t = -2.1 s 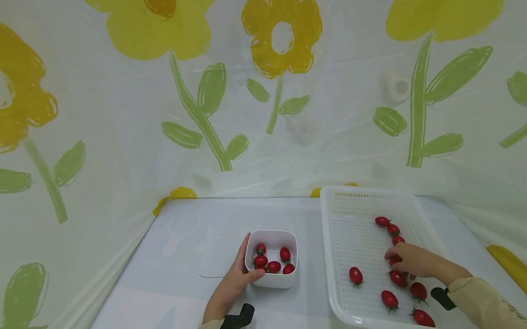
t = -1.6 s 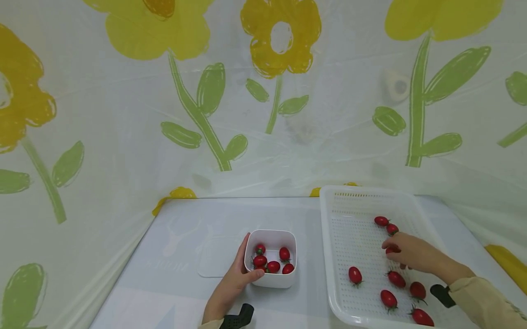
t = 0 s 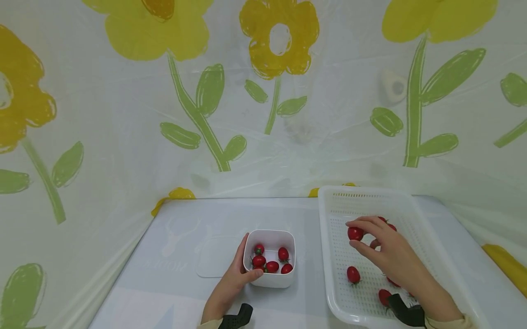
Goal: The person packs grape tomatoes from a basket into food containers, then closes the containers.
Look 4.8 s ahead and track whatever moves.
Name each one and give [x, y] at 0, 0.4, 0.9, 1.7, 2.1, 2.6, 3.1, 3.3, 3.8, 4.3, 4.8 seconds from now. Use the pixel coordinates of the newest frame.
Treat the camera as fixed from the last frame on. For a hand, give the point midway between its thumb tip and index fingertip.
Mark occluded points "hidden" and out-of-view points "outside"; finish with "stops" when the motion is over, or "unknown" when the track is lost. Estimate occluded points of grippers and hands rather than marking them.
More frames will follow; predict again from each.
red grape tomato: [355, 234] [340, 237] [327, 239] [305, 235] [297, 238] [282, 243] [272, 251] [273, 252] [279, 251] [278, 253] [274, 252]
right hand: [348, 236] [333, 239] [320, 240] [298, 234] [289, 237] [274, 244] [264, 251] [266, 252] [272, 252] stops

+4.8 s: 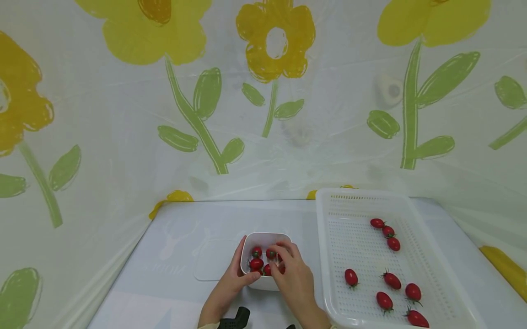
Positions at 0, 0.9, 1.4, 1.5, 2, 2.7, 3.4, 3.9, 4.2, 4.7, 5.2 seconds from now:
red grape tomato: [351, 277] [351, 277] [351, 277] [351, 277] [351, 277] [351, 277] [355, 283] [356, 272] [354, 262] [357, 250] [344, 245]
right hand: [268, 257] [272, 252] [296, 249] [299, 249] [320, 253] [350, 273] [353, 292] [351, 280] [351, 269] [351, 258] [338, 248]

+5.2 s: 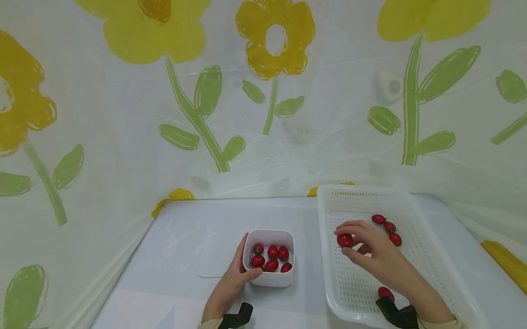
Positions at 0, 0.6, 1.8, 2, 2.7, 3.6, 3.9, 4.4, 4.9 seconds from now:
red grape tomato: [344, 240] [324, 236] [291, 242] [287, 244] [276, 256] [274, 263] stops
right hand: [339, 244] [317, 237] [283, 243] [279, 245] [269, 256] [267, 260] [268, 260] [267, 258] [271, 255]

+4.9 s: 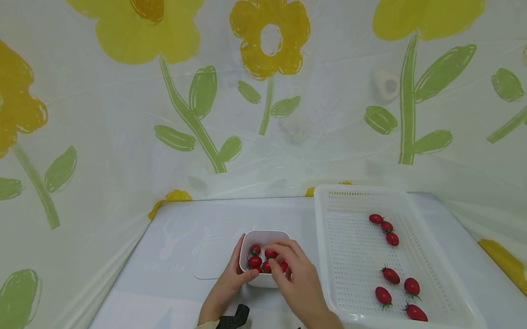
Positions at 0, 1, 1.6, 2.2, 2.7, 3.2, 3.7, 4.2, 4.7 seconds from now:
red grape tomato: [383, 295] [383, 295] [383, 295] [383, 295] [383, 295] [387, 300] [380, 302] [383, 310] [378, 298]
right hand: [266, 257] [307, 245] [325, 251] [355, 263] [368, 281] [371, 289] [379, 301] [383, 313] [375, 300]

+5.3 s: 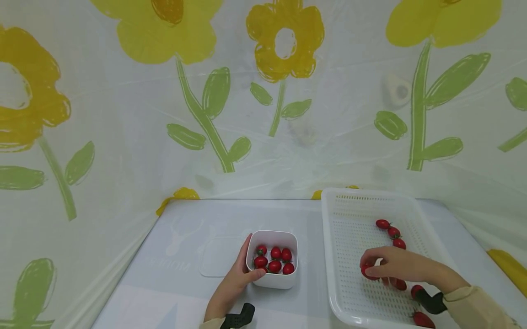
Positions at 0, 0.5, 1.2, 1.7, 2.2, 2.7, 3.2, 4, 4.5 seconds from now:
red grape tomato: [369, 271] [360, 259] [347, 248] [342, 231] [332, 232] [320, 231] [307, 235] [283, 245] [284, 248]
right hand: [366, 273] [357, 261] [345, 249] [341, 228] [332, 227] [320, 229] [306, 232] [279, 243] [280, 247]

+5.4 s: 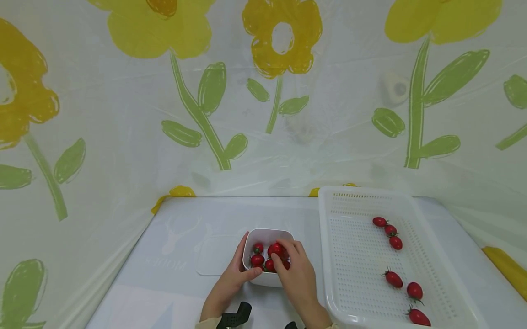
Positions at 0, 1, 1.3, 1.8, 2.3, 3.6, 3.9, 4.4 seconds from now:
red grape tomato: [394, 279] [394, 279] [394, 279] [394, 279] [394, 279] [394, 279] [394, 279] [383, 274]
right hand: [273, 249] [274, 248] [276, 245] [299, 245] [324, 247] [382, 273] [382, 275] [379, 281]

